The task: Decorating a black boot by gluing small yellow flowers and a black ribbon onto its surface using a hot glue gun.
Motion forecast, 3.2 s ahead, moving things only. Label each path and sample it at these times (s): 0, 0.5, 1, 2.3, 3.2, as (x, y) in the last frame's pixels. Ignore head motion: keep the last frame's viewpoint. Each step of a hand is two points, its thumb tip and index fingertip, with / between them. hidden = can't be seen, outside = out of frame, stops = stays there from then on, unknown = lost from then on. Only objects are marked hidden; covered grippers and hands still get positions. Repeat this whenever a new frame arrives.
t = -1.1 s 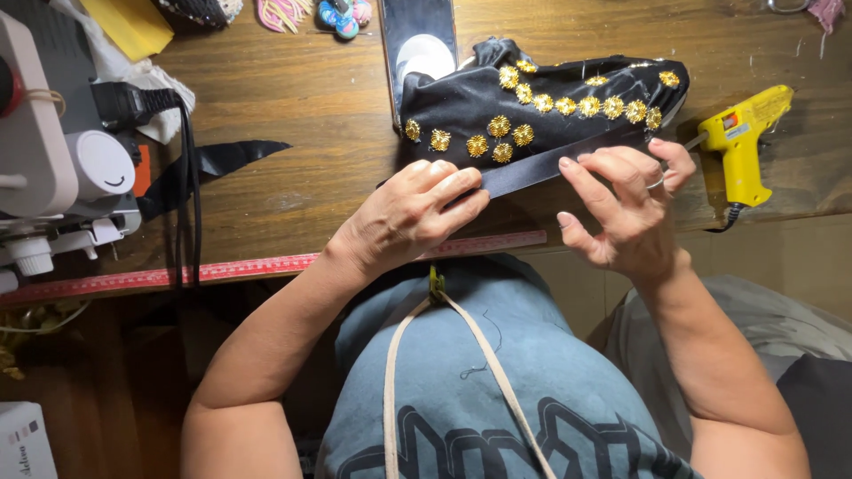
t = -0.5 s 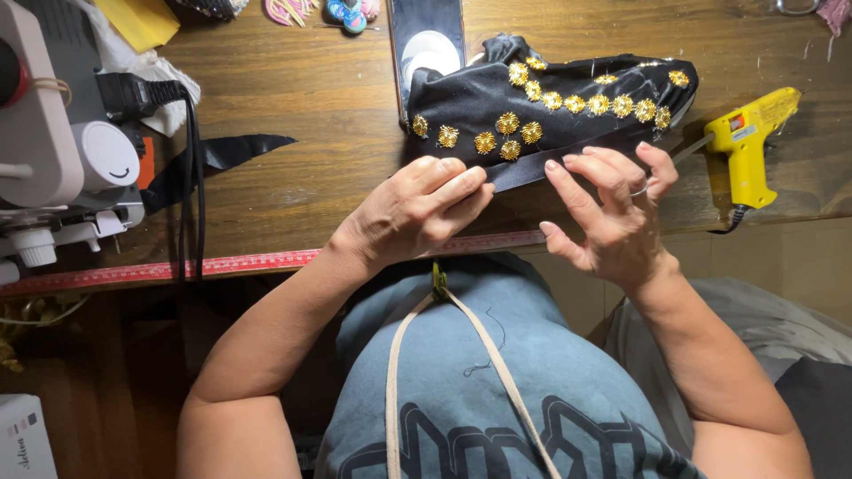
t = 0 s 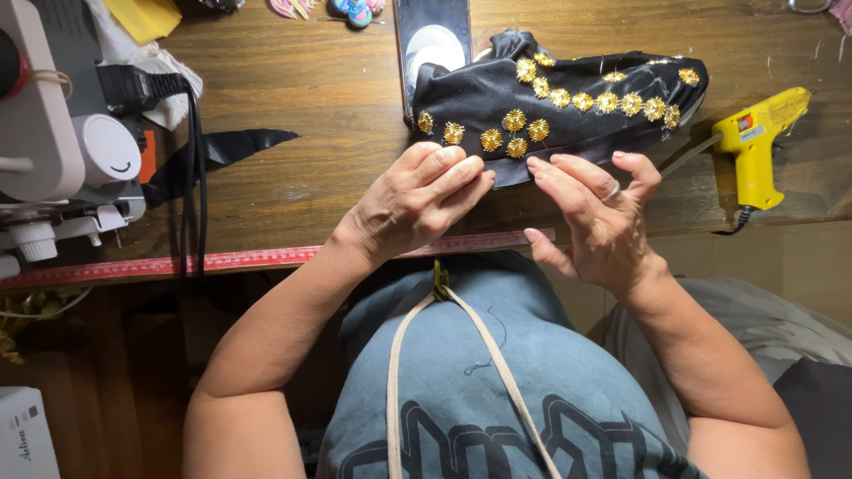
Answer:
black boot with yellow flowers: (554, 104) (554, 104) (556, 104) (560, 105) (593, 115)
black satin ribbon: (543, 161) (543, 161) (544, 163) (552, 164) (591, 166)
left hand: (488, 187)/(481, 177) (484, 188)/(483, 176) (486, 195)/(487, 179) (505, 198)/(501, 173) (520, 159)/(499, 104)
right hand: (520, 235)/(531, 173) (518, 237)/(534, 177) (549, 207)/(570, 176) (536, 230)/(583, 159) (596, 227)/(641, 157)

